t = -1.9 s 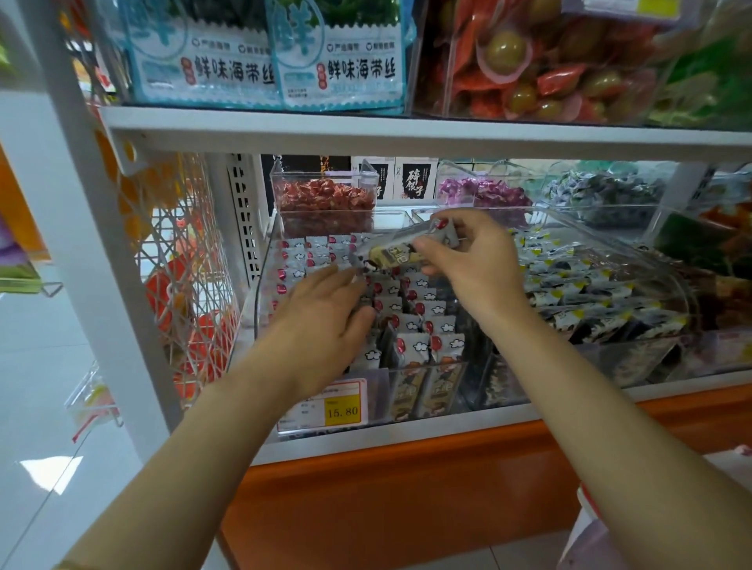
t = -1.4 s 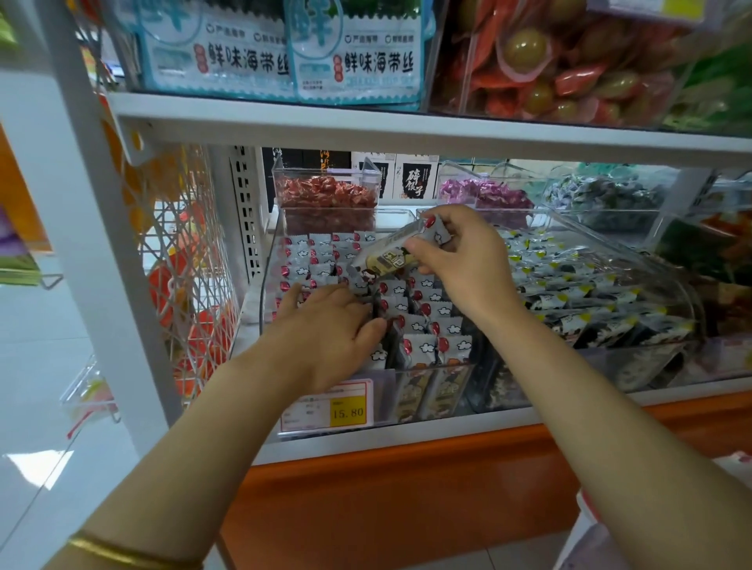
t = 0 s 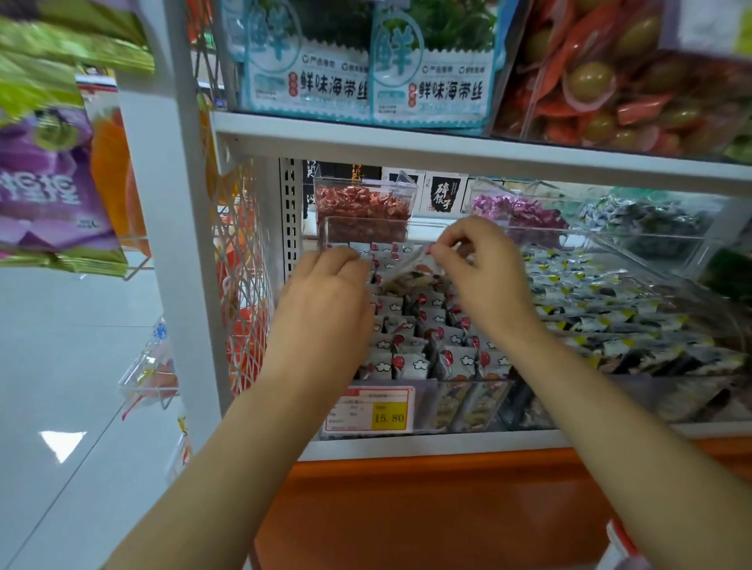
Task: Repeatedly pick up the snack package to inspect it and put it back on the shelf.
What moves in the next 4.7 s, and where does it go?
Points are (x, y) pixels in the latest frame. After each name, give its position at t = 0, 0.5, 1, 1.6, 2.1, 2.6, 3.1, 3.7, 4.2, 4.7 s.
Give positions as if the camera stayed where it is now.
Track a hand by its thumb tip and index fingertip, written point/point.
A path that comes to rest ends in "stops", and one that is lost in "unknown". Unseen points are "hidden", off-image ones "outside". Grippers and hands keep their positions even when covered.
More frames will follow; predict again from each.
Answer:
small cartoon-printed snack packet: (405, 269) (449, 293) (445, 284) (473, 294) (461, 309) (457, 334) (436, 344) (444, 323) (471, 268) (472, 265)
left hand: (360, 282)/(367, 254) (396, 282)/(408, 296) (377, 272)/(394, 290) (409, 304)/(423, 296) (434, 314)/(438, 272) (440, 316)/(428, 311) (419, 320)/(411, 340) (414, 309)/(427, 288) (392, 271)/(392, 234) (412, 311)/(399, 299)
right hand: (434, 243)/(436, 250) (507, 277)/(503, 301) (503, 300)/(498, 300) (535, 270)/(511, 275) (488, 297)/(493, 301) (476, 303)/(478, 312) (467, 311)/(464, 322) (479, 301)/(468, 314) (489, 264)/(508, 239) (490, 255)/(514, 246)

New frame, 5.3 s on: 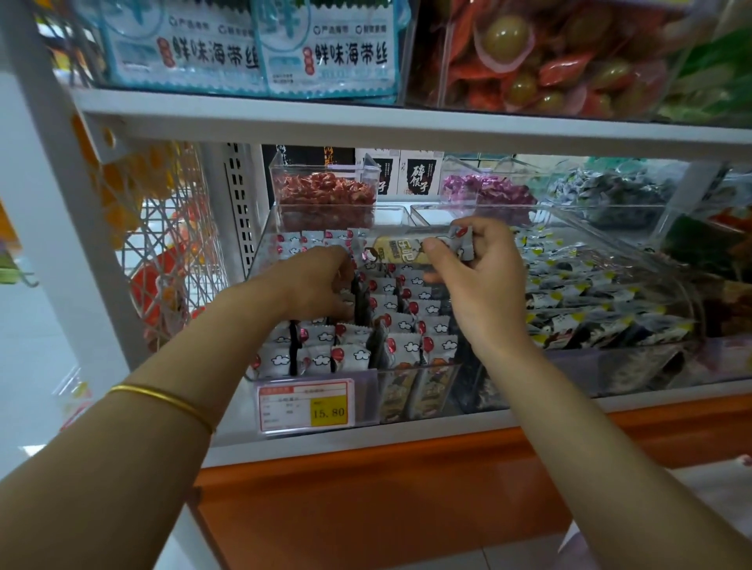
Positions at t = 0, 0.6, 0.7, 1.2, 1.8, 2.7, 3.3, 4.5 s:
small cartoon-printed snack packet: (409, 248) (380, 243) (364, 252) (341, 277) hidden hidden hidden hidden
small cartoon-printed snack packet: hidden hidden hidden hidden (338, 276) (393, 262) (384, 265) (399, 301)
left hand: (354, 309)/(347, 278) (360, 310)/(353, 276) (360, 306)/(359, 277) (320, 283)/(322, 268) (321, 284)/(323, 272) (335, 257)/(322, 224) (310, 256)/(319, 277) (373, 292)/(361, 279)
right hand: (429, 236)/(452, 227) (377, 234)/(393, 216) (358, 246)/(365, 225) (353, 267)/(332, 264) (331, 263)/(334, 266) (444, 235)/(446, 244) (443, 269)/(441, 259) (426, 266)/(422, 288)

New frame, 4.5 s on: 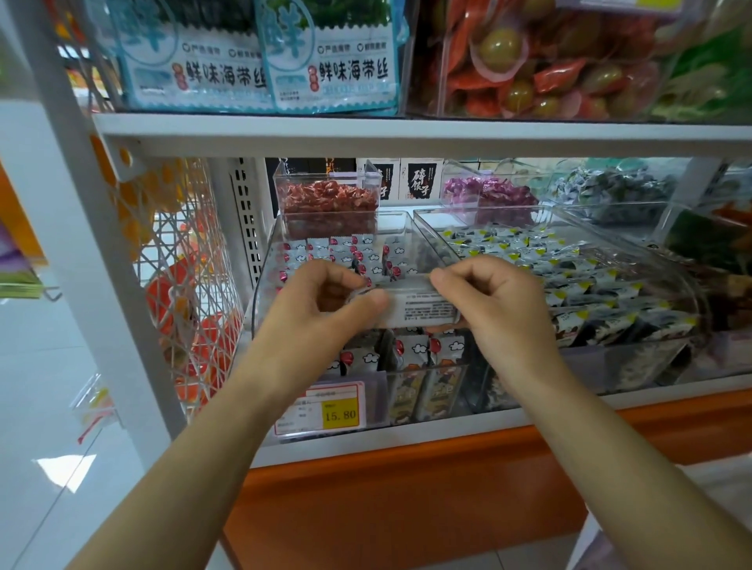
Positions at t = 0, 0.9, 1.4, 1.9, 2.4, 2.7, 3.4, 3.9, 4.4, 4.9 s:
small cartoon-printed snack packet: (405, 304) (391, 315) (360, 283) (423, 249) (393, 242) (353, 266) hidden hidden hidden hidden
small cartoon-printed snack packet: hidden hidden hidden hidden hidden hidden (350, 268) (376, 231) (395, 264) (404, 265)
left hand: (380, 296)/(368, 284) (362, 303)/(371, 269) (318, 264)/(336, 264) (360, 268)/(351, 287) (362, 302)/(350, 319) (362, 300)/(360, 295) (361, 307)/(344, 298) (330, 271)/(321, 258) (344, 260)/(348, 265) (350, 254)/(357, 247)
right hand: (431, 269)/(427, 291) (424, 297)/(420, 306) (371, 309)/(378, 250) (434, 238)/(456, 212) (399, 229)/(408, 209) (340, 259)/(342, 239) (340, 258)/(343, 258) (410, 205)/(414, 216) (449, 268)/(446, 262) (456, 263)/(452, 258)

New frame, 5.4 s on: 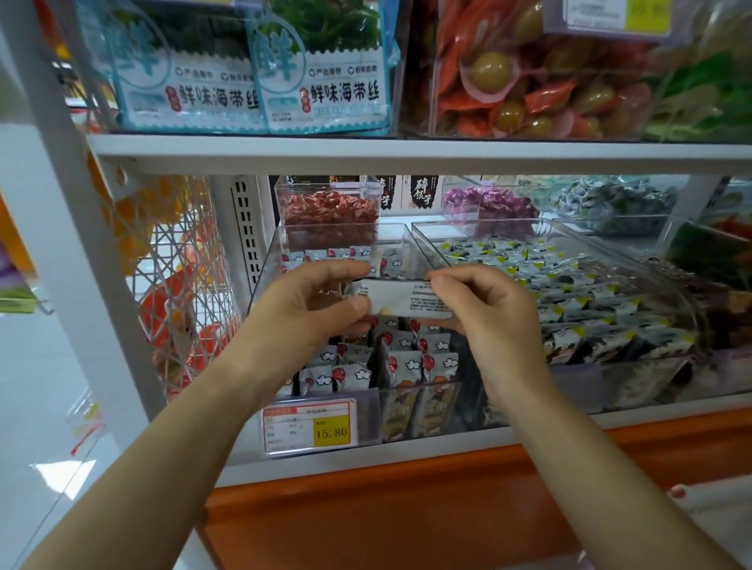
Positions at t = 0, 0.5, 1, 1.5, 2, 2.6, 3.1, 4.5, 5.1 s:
small cartoon-printed snack packet: (402, 299) (390, 322) (394, 314) (392, 319) (424, 263) (411, 254) (346, 268) hidden hidden
small cartoon-printed snack packet: hidden hidden hidden hidden hidden hidden hidden (339, 265) (388, 268)
left hand: (365, 301)/(372, 263) (362, 291)/(358, 316) (364, 305)/(371, 284) (358, 308)/(372, 284) (313, 249)/(309, 235) (357, 303)/(341, 305) (352, 301)/(349, 287) (344, 306)/(336, 291) (319, 274)/(327, 253)
right hand: (431, 276)/(424, 284) (420, 283)/(414, 306) (428, 281)/(424, 312) (426, 291)/(418, 310) (435, 262)/(441, 234) (414, 249)/(431, 229) (337, 258)/(338, 245) (339, 251)/(337, 261) (441, 243)/(441, 249)

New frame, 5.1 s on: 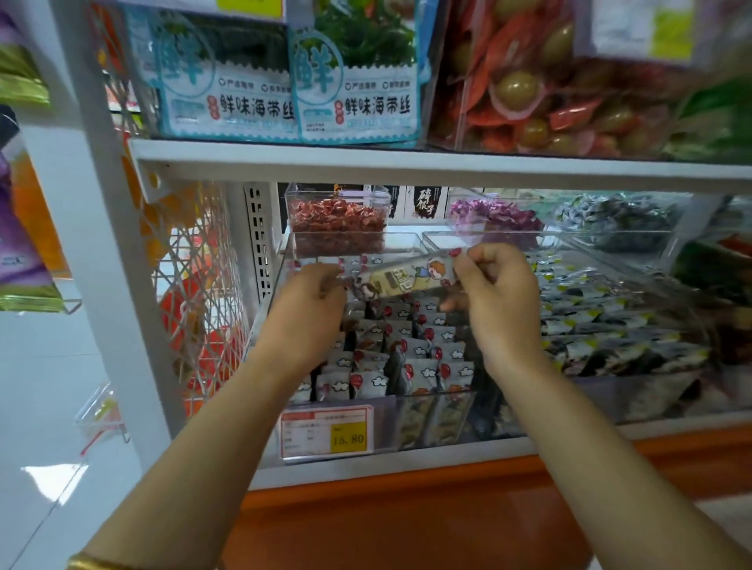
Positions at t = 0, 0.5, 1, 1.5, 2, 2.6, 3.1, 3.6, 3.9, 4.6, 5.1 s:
small cartoon-printed snack packet: (407, 276) (418, 275) (407, 288) (417, 292) (418, 310) (419, 302) (414, 288) (423, 256) (390, 239) (358, 265) hidden
left hand: (338, 281)/(345, 260) (360, 275)/(376, 290) (347, 275)/(357, 278) (377, 287)/(384, 264) (394, 292)/(382, 297) (412, 302)/(393, 281) (366, 267)/(356, 253) (382, 281)/(358, 263) (375, 289)/(354, 284) (371, 296)/(350, 271) (370, 296)/(350, 281)
right hand: (460, 253)/(460, 259) (468, 275)/(460, 268) (456, 272)/(451, 272) (444, 281)/(440, 272) (437, 280)/(437, 289) (447, 273)/(438, 292) (436, 280)/(437, 259) (427, 245)/(440, 237) (398, 227)/(410, 227) (363, 246)/(351, 244) (347, 240)/(349, 243)

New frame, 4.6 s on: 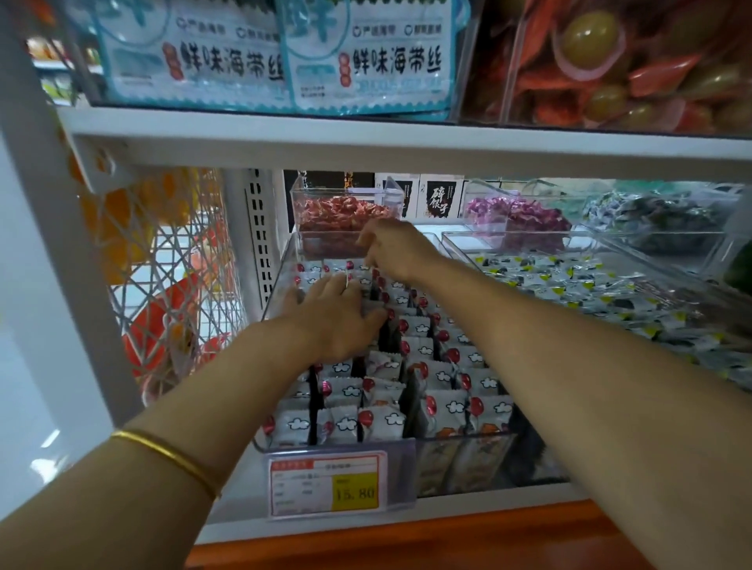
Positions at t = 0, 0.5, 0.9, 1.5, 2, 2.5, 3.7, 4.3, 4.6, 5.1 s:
small cartoon-printed snack packet: hidden (356, 266) (394, 244) (418, 296) (419, 300) (445, 315) (424, 298) (413, 244) (382, 233) (363, 266)
left hand: (383, 306)/(359, 277) (382, 307)/(358, 288) (360, 273)/(364, 268) (347, 280)/(364, 282) (350, 282)/(373, 262) (389, 315)/(399, 275) (405, 307)/(416, 276) (385, 278)/(360, 273) (370, 297)/(357, 266) (369, 295)/(366, 270)
right hand: (374, 248)/(361, 245) (356, 241)/(358, 244) (440, 214)/(437, 220) (482, 304)/(476, 293) (488, 285)/(474, 290) (481, 292)/(480, 294) (440, 313)/(445, 259) (421, 240)/(427, 235) (383, 230)/(397, 212) (370, 258)/(359, 249)

